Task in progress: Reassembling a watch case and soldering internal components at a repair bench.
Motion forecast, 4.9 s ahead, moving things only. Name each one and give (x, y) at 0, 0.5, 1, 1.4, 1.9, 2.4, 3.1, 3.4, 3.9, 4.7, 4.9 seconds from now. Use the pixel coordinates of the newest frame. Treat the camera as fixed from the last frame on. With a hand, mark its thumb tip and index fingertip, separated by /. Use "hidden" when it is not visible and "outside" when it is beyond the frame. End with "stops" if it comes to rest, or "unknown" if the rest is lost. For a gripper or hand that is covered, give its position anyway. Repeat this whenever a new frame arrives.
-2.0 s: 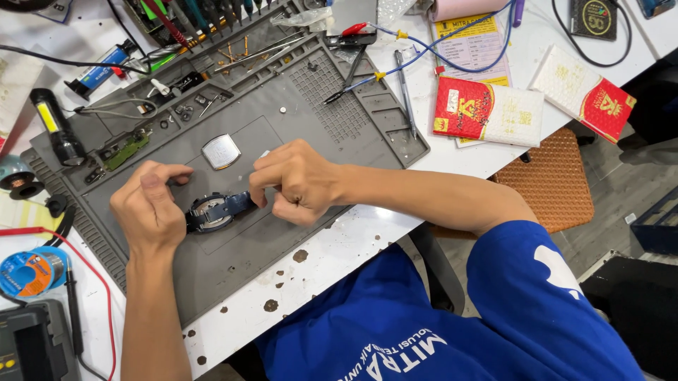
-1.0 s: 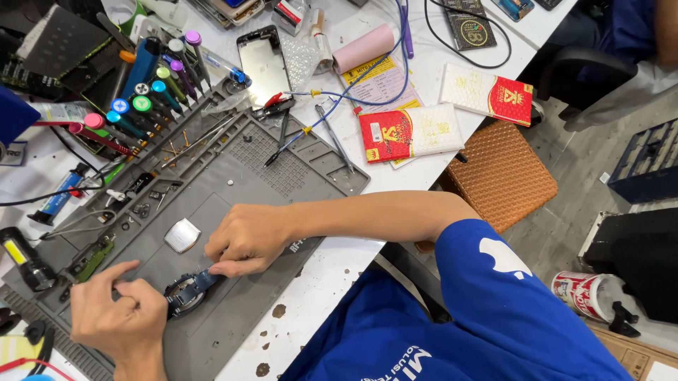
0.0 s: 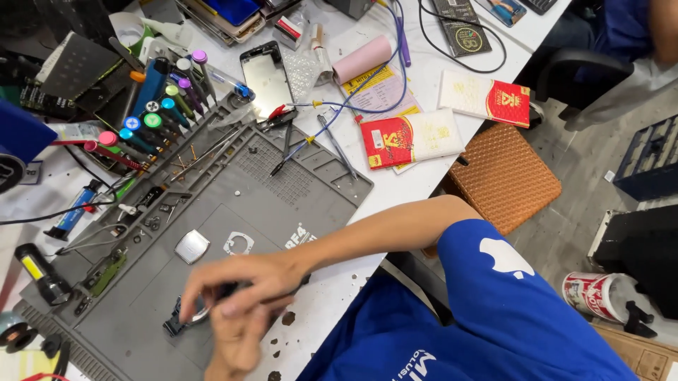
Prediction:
white plastic spacer ring: (238, 244) (238, 244) (238, 244) (238, 244) (238, 244) (237, 248) (224, 250) (210, 260) (210, 267) (216, 241) (215, 241)
left hand: (257, 309)/(284, 303) (302, 343)/(293, 319) (291, 333)/(279, 331) (228, 320)/(228, 301) (140, 311)/(140, 295) (138, 321)/(135, 307) (154, 321)/(158, 328) (171, 307)/(181, 294) (208, 275)/(178, 270) (169, 299)/(172, 292) (177, 287)/(177, 286)
right hand: (224, 312)/(194, 322) (222, 336)/(236, 360) (215, 344)/(227, 362) (221, 267)/(208, 279) (239, 213)/(216, 228) (222, 249)/(213, 245) (212, 251)/(211, 245) (196, 260)/(191, 258) (192, 265)/(187, 267) (208, 235)/(207, 235) (207, 236)/(205, 237)

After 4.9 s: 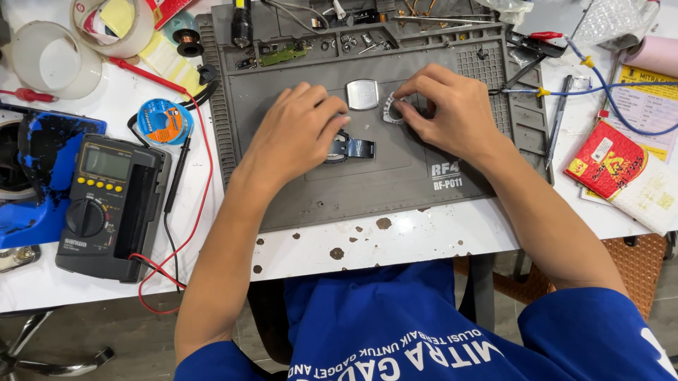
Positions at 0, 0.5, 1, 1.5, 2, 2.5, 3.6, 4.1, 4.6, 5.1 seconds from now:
dark blue wristwatch: (341, 147) (322, 149) (305, 117) (308, 114) (294, 117) (311, 114) (326, 119) (295, 122) (294, 131) (294, 131)
tiny silver button battery: (433, 82) (433, 82) (433, 82) (433, 82) (433, 82) (433, 82) (433, 82) (419, 83) (371, 144) (372, 135)
left hand: (345, 119)/(341, 118) (325, 171)/(329, 110) (329, 126)/(309, 79) (338, 113)/(313, 81) (330, 117)/(312, 79) (345, 116)/(318, 77) (356, 119)/(338, 90) (340, 125)/(334, 88) (347, 111)/(358, 115) (369, 133)/(373, 130)
right hand: (397, 99)/(399, 98) (380, 123)/(374, 118) (377, 129)/(374, 126) (368, 131)/(377, 127) (373, 133)/(390, 125) (389, 123)/(382, 124) (453, 75)/(453, 65) (432, 88)/(441, 84) (416, 127)/(400, 141) (395, 132)/(392, 133)

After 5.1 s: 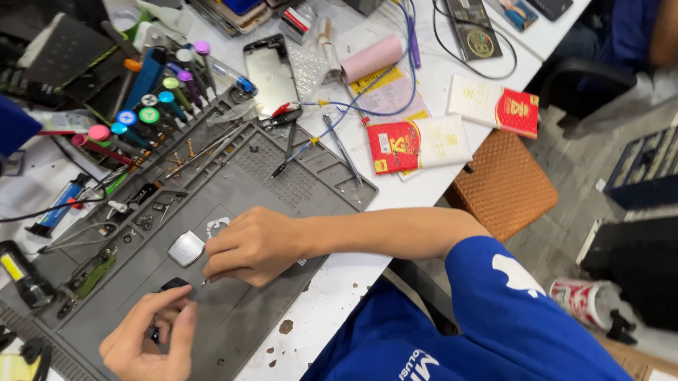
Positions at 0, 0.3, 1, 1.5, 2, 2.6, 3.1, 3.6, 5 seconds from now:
tiny silver button battery: (204, 283) (206, 281) (200, 282) (201, 285) (202, 269) (201, 276) hidden hidden (210, 280)
left hand: (183, 298)/(191, 288) (204, 295)/(202, 290) (205, 282)/(197, 280) (206, 284)/(198, 281) (202, 275)/(189, 265) (189, 284)/(183, 278) (160, 294)/(186, 281) (185, 287)/(179, 276) (186, 281)/(200, 286)
right hand: (210, 275)/(211, 275) (210, 273)/(211, 272) (211, 276)/(208, 275) (212, 277)/(209, 274) (198, 270)/(196, 269) (202, 260)/(196, 266) (200, 266)/(198, 265) (200, 255)/(199, 258) (203, 272)/(206, 277)

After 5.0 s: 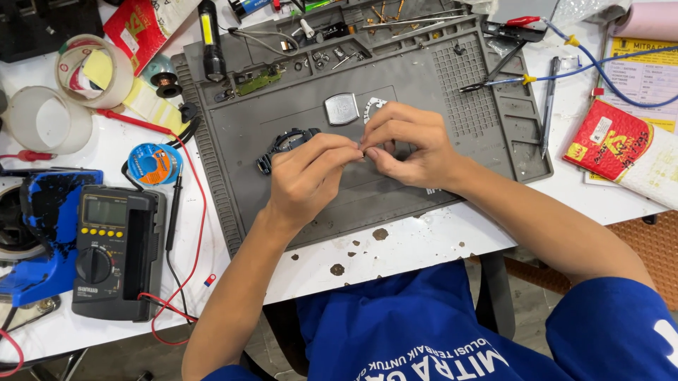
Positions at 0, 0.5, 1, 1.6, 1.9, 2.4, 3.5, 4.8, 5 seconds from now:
tiny silver button battery: (362, 155) (363, 150) (358, 148) (362, 149) (367, 149) (368, 149) (360, 138) stops
left hand: (353, 142)/(364, 155) (352, 143)/(366, 155) (367, 153)/(356, 140) (362, 150)/(360, 140) (364, 150)/(365, 145) (367, 155)/(369, 145) (354, 141)/(364, 138) (352, 135)/(358, 129) (357, 137)/(358, 130)
right hand: (365, 144)/(364, 150) (366, 144)/(365, 150) (367, 139)/(362, 144) (370, 139)/(367, 145) (375, 137)/(372, 145) (378, 138)/(375, 148) (384, 115)/(381, 117) (366, 132)/(360, 132) (368, 132)/(361, 128)

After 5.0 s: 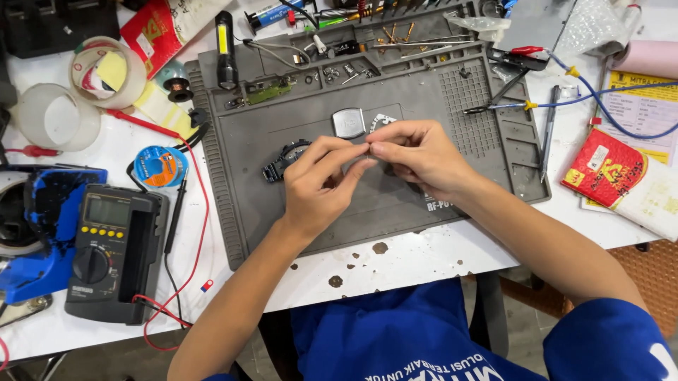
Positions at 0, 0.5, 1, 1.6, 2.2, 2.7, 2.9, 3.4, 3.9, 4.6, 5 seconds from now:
tiny silver button battery: (370, 149) (370, 150) (368, 141) (367, 144) (369, 138) (371, 133) (359, 154) (357, 169) hidden hidden (350, 181)
left hand: (365, 152)/(367, 146) (356, 148)/(365, 148) (354, 146)/(363, 143) (357, 151)/(358, 150) (359, 148)/(360, 148) (321, 123)/(331, 130) (298, 100)/(301, 111) (269, 31)/(264, 21) (352, 170)/(359, 162) (335, 213)/(329, 195) (261, 116)/(250, 121)
right hand: (375, 148)/(368, 144) (374, 150)/(367, 141) (377, 142)/(372, 135) (377, 146)/(371, 140) (372, 148)/(366, 141) (377, 131)/(370, 121) (367, 152)/(356, 151) (367, 170)/(359, 168) (369, 160)/(359, 157) (361, 177)/(354, 171) (368, 167)/(350, 177)

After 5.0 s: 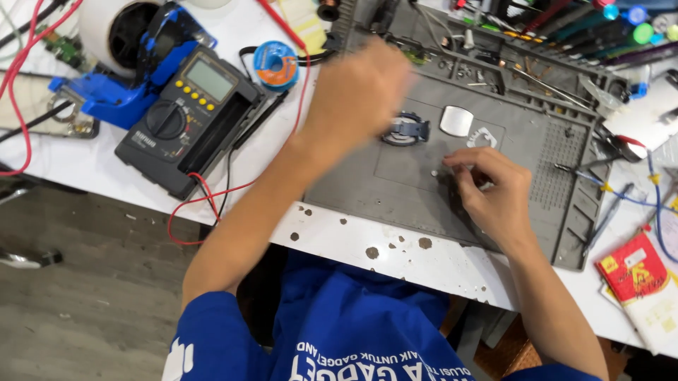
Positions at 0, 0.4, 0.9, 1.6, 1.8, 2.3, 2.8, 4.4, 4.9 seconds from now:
small teal needle-tip bottle: outside outside outside (455, 120) (473, 161) (459, 163) (450, 165) (432, 157) (415, 130)
right hand: (465, 167)/(446, 168) (462, 171)/(441, 170) (458, 173)/(443, 173) (475, 161)/(477, 143) (482, 167)/(490, 146) (488, 154)/(488, 145) (473, 158)/(474, 146) (677, 22)/outside outside

